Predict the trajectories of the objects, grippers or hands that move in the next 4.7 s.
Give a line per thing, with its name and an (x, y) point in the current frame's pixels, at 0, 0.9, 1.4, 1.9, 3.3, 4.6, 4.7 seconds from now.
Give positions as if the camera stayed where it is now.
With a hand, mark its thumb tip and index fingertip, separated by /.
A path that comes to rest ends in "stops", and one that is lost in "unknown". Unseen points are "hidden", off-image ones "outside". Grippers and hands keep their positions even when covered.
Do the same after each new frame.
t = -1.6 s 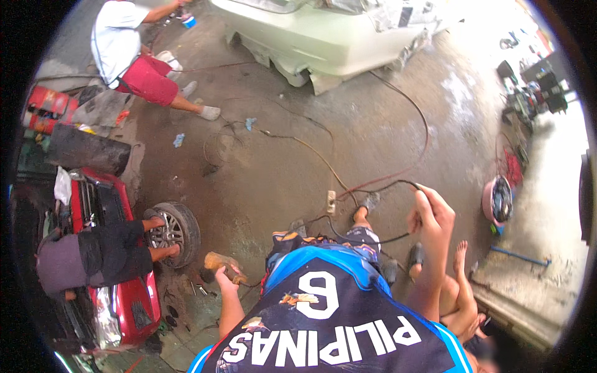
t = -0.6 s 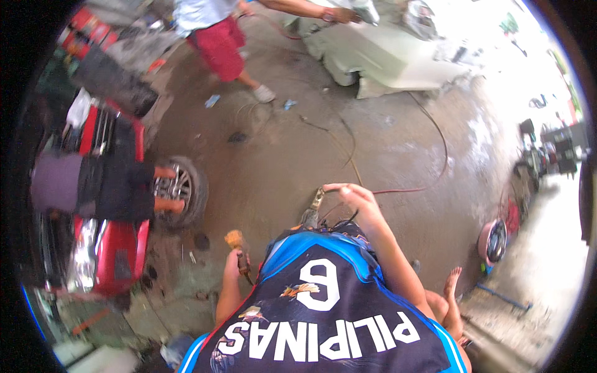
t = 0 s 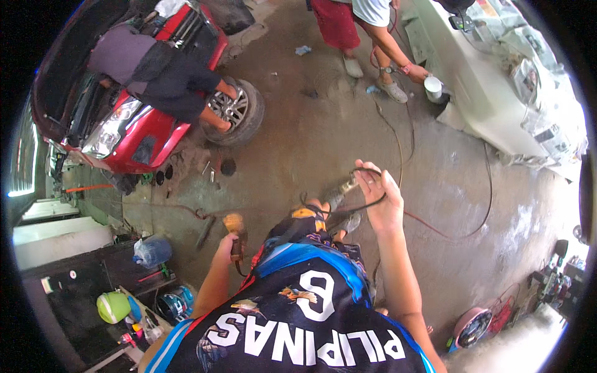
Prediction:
orange heat gun: (235, 228) (204, 160) (197, 115) (213, 41) outside outside outside
black power cord: (373, 200) (270, 138) (252, 89) (261, 23) outside outside outside
beige power strip: (349, 186) (290, 146) (280, 116) (293, 77) hidden (343, 51) (343, 49)
left hand: (236, 236)/(240, 239) (200, 173)/(204, 172) (188, 128)/(198, 125) (215, 49)/(216, 51) outside outside outside
right hand: (388, 172)/(370, 168) (290, 114)/(283, 111) (271, 67)/(266, 67) (276, 10)/(272, 15) outside outside outside

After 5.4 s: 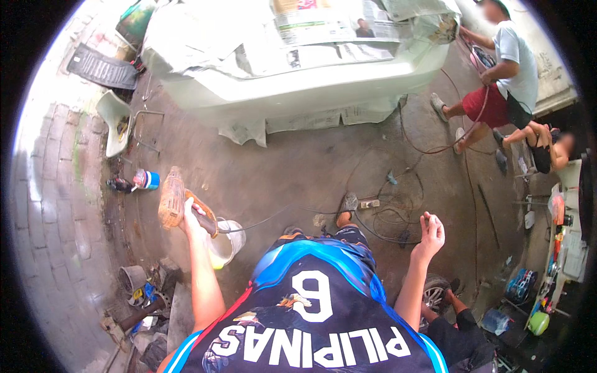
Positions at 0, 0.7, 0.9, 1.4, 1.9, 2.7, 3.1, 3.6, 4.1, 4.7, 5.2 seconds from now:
orange heat gun: (172, 199) (416, 84) (404, 96) (190, 117) (228, 120) (347, 93) (424, 71) (231, 124) (381, 91) (378, 97) (202, 103)
black power cord: (396, 242) (428, 239) (428, 237) (405, 230) (399, 243) (407, 244) (417, 246) (415, 249) (414, 252) hidden hidden
left hand: (191, 198)/(190, 204) (428, 102)/(422, 103) (414, 113)/(408, 110) (216, 120)/(217, 123) (241, 135)/(242, 141) (359, 110)/(356, 113) (433, 90)/(430, 95) (256, 133)/(256, 137) (395, 107)/(392, 110) (391, 111)/(390, 116) (229, 108)/(227, 111)
right hand: (434, 217)/(430, 223) (456, 234)/(454, 235) (450, 231)/(448, 234) (417, 221)/(416, 226) (418, 235)/(415, 240) (430, 232)/(428, 238) (432, 243)/(430, 249) (425, 234)/(424, 237) (423, 247)/(421, 251) (424, 250)/(424, 255) (430, 231)/(429, 234)

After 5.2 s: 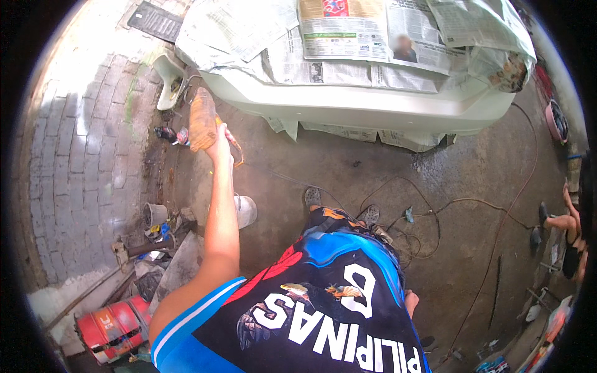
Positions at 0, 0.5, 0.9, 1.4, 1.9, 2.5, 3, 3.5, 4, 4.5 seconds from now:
orange heat gun: (202, 119) (391, 144) (365, 173) (300, 163) (403, 181) (332, 173) (389, 187) (256, 168) (318, 180) (208, 146)
black power cord: hidden hidden hidden hidden hidden hidden hidden (391, 287) (367, 263) (316, 251)
left hand: (227, 125)/(225, 128) (400, 168)/(396, 168) (370, 193)/(368, 194) (314, 178)/(313, 181) (403, 198)/(399, 195) (340, 189)/(338, 190) (387, 205)/(385, 198) (276, 177)/(275, 179) (311, 199)/(312, 187) (217, 158)/(216, 161)
right hand: (407, 291)/(403, 293) (397, 305)/(393, 308) (405, 315)/(402, 320) (411, 301)/(408, 306) (403, 312)/(401, 317) (405, 305)/(401, 312) (396, 303)/(393, 310) (398, 284)/(395, 290) (374, 261)/(372, 271) (323, 253)/(318, 265)

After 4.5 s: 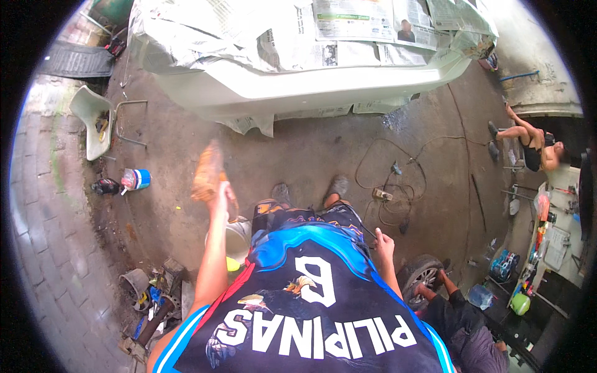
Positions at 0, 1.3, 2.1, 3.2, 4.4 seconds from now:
orange heat gun: (208, 172) (191, 178) (234, 173) (175, 167) (112, 142)
left hand: (227, 183)/(227, 187) (212, 180)/(213, 183) (240, 193)/(230, 175) (192, 173)/(193, 176) (120, 152)/(122, 156)
right hand: (377, 230)/(376, 242) (368, 245)/(371, 252) (360, 241)/(359, 245) (352, 240)/(353, 243) (281, 273)/(285, 271)

